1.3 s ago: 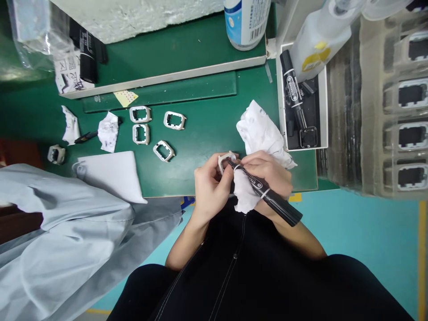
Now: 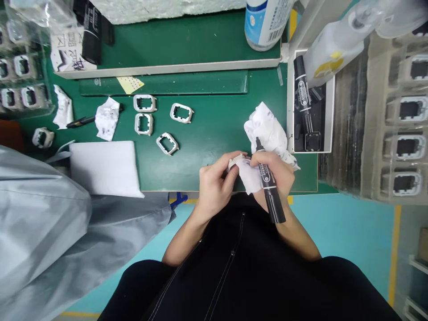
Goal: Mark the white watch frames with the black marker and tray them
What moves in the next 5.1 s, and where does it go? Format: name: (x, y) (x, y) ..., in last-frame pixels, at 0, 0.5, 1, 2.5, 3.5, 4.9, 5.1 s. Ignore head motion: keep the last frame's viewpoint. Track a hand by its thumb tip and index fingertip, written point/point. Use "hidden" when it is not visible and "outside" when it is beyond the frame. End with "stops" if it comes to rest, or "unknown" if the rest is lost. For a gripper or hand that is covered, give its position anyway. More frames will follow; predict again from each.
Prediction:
black marker: (270, 182) (280, 181) (266, 177) (283, 182) (282, 181) (296, 183) (303, 181)
white watch frame: (236, 162) (233, 161) (235, 165) (238, 165) (236, 174) (248, 189) (244, 186)
left hand: (239, 163)/(246, 158) (244, 160)/(244, 157) (244, 165)/(247, 163) (247, 164)/(250, 161) (248, 175)/(252, 168) (248, 191)/(261, 181) (246, 187)/(258, 179)
right hand: (245, 165)/(246, 168) (244, 163)/(255, 166) (243, 160)/(248, 166) (258, 158)/(264, 167) (258, 173)/(265, 165) (259, 164)/(275, 158) (264, 165)/(281, 161)

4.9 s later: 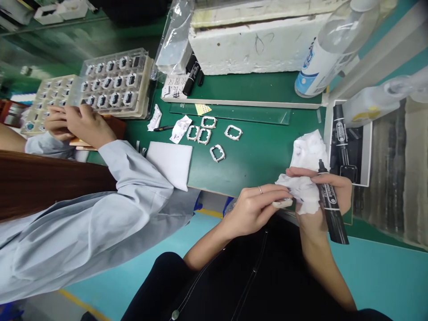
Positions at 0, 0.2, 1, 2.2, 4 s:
black marker: (332, 204) (338, 204) (343, 217) (404, 228) hidden
stained white cloth: (306, 163) (308, 166) (310, 166) (329, 168) hidden
white watch frame: (282, 202) (279, 200) (282, 183) (275, 177) (260, 170)
left hand: (282, 204)/(296, 198) (281, 201)/(293, 195) (292, 186)/(295, 184) (285, 179)/(288, 178) (273, 165)/(273, 168)
right hand: (296, 183)/(312, 180) (301, 184)/(317, 183) (306, 185)/(315, 192) (387, 172)/(389, 178) unknown

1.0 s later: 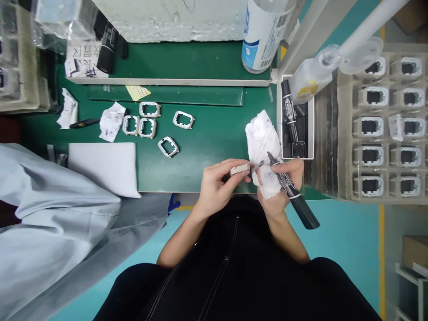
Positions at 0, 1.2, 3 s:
black marker: (293, 193) (336, 194) hidden
stained white cloth: (263, 147) (279, 147) hidden
white watch frame: (240, 169) (233, 164) (215, 158)
left hand: (249, 170)/(253, 168) (242, 164)/(246, 162) (226, 151)/(230, 154)
right hand: (261, 168)/(271, 172) (323, 144)/(326, 149) unknown

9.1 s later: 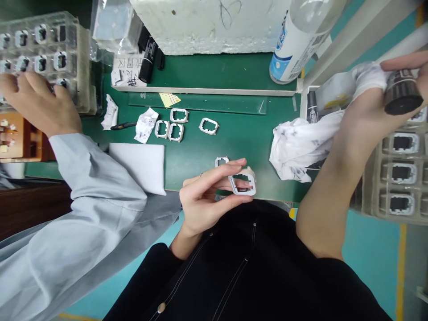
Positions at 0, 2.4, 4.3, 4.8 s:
white watch frame: (243, 182) (242, 182) (244, 167) (244, 167)
white watch frame: (176, 132) (176, 132) (208, 157) (244, 179)
left hand: (253, 199)/(240, 168) (253, 194)/(241, 170) (227, 166)/(215, 144) (274, 196)/(255, 160)

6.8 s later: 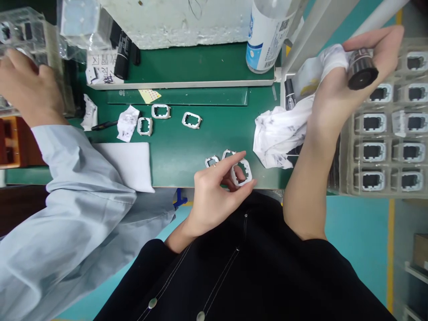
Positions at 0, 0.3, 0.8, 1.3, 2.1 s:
black marker: (362, 69) (362, 69) (358, 71) (360, 72) (332, 138)
white watch frame: (241, 172) (243, 175) (242, 163) (237, 161) (237, 161)
white watch frame: (144, 126) (144, 126) (144, 126) (164, 137) (204, 158)
left hand: (252, 180)/(251, 155) (261, 184)/(251, 159) (249, 172)/(249, 153) (157, 133)/(154, 111) (222, 168)/(199, 151)
right hand: (337, 66)/(350, 55) (337, 62)/(349, 54) (336, 67)/(346, 50) (334, 70)/(345, 57) (318, 116)/(311, 104)

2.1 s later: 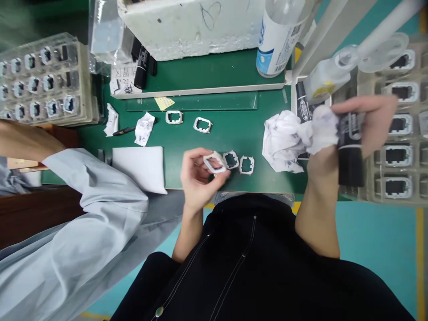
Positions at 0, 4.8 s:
black marker: (350, 143) (305, 192)
stained white cloth: (294, 138) (284, 150)
white watch frame: (215, 162) (259, 168)
left hand: (233, 172)/(211, 155) (267, 179)/(260, 151)
right hand: (334, 120)/(326, 108) (276, 181)/(279, 178)

